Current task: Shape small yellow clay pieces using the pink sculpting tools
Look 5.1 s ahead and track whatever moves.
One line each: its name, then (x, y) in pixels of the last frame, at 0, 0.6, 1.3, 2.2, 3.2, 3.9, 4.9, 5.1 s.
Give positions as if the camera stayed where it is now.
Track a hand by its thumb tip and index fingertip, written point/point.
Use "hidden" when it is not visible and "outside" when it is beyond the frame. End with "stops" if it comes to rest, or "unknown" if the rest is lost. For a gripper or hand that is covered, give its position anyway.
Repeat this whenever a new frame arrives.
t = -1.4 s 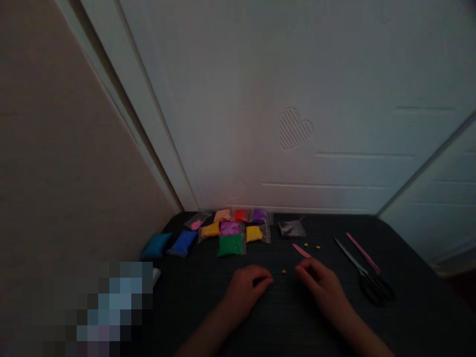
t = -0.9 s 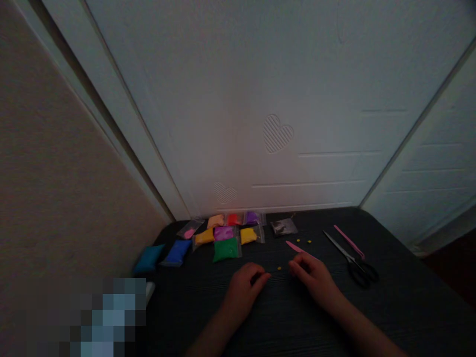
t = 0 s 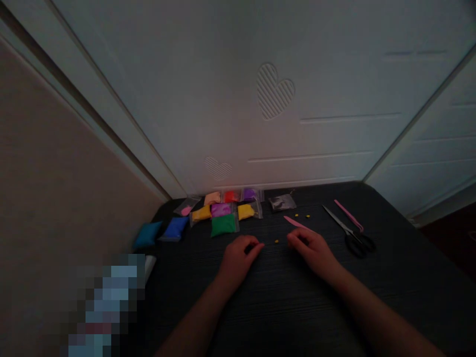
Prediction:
right hand: (290, 237)/(291, 246) (279, 265)/(281, 263) (286, 275)/(277, 256) (287, 281)/(278, 260) (290, 273)/(279, 261) (289, 272)/(279, 260) (289, 278)/(277, 264) (289, 274)/(280, 258)

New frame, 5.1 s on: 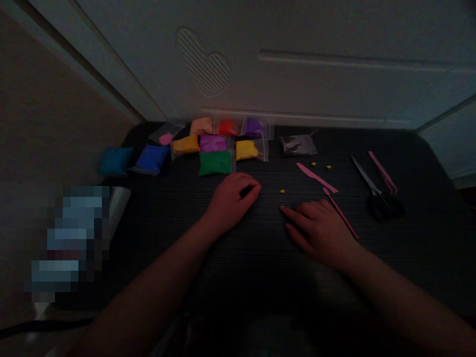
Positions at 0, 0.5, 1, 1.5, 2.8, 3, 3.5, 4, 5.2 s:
right hand: (291, 229)/(281, 210) (292, 226)/(281, 212) (292, 226)/(283, 211) (290, 228)/(281, 212) (288, 231)/(277, 214) (288, 230)/(279, 211) (292, 225)/(283, 207) (290, 227)/(280, 212) (301, 208)/(296, 205)

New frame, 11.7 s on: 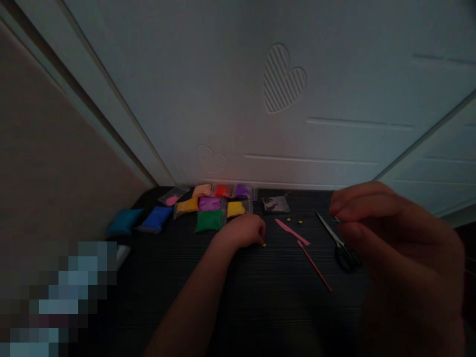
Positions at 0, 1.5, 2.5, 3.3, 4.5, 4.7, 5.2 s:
small yellow clay piece: (263, 245) (283, 216) (295, 218) (310, 230) (315, 238) (316, 241) (318, 244)
small green clay piece: (338, 224) (314, 243) (311, 252) (314, 240) (321, 245) (321, 249) (324, 250)
left hand: (263, 244)/(264, 241) (285, 228)/(283, 194) (292, 230)/(295, 214) (305, 238)/(314, 223) (317, 256)/(326, 235) (317, 256)/(332, 236) (320, 259)/(336, 239)
right hand: (341, 229)/(344, 222) (318, 250)/(315, 241) (321, 264)/(316, 256) (325, 255)/(320, 240) (324, 261)/(329, 240) (323, 264)/(324, 249) (321, 262)/(325, 251)

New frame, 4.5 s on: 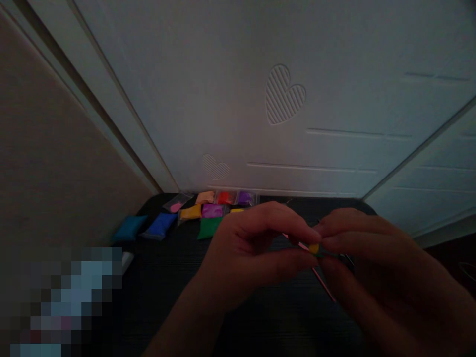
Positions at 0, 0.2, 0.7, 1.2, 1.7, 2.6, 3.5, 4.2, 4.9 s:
small yellow clay piece: (314, 248) (315, 251) (317, 254) (320, 255) (318, 253) (316, 239) (322, 243) (329, 239) (328, 241)
small green clay piece: (320, 255) (320, 259) (322, 260) (326, 258) (325, 254) (324, 242) (322, 247) (330, 243) (330, 251)
left hand: (316, 266)/(323, 246) (316, 266)/(329, 247) (318, 269)/(332, 249) (322, 270)/(334, 250) (322, 271)/(333, 248) (313, 253)/(304, 225) (310, 248)/(311, 234) (315, 250)/(323, 238) (321, 251)/(322, 244)
right hand: (324, 271)/(326, 250) (322, 273)/(322, 258) (320, 272)/(323, 261) (325, 272)/(329, 260) (321, 267)/(325, 248) (322, 261)/(332, 237) (329, 253)/(327, 241) (332, 250)/(330, 242) (336, 251)/(333, 245)

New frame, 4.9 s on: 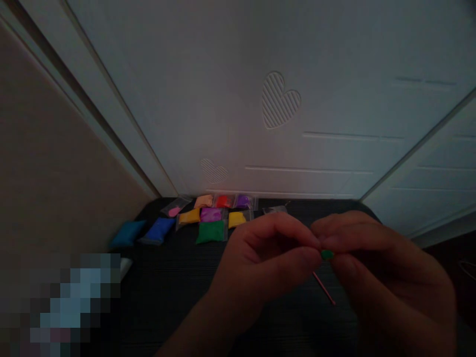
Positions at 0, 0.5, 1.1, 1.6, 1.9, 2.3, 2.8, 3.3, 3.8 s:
small green clay piece: (326, 255) (318, 244) (316, 235) (315, 241) (321, 241) (322, 242) (320, 242) (318, 244) (318, 244)
left hand: (318, 256)/(319, 249) (314, 251)/(319, 241) (312, 242)/(310, 238) (303, 238)/(312, 233) (312, 252)/(321, 241) (311, 253)/(321, 241) (319, 251)/(314, 241) (317, 240)/(312, 238) (317, 243)/(313, 236)
right hand: (333, 255)/(329, 249) (321, 261)/(321, 244) (322, 262)/(325, 242) stops

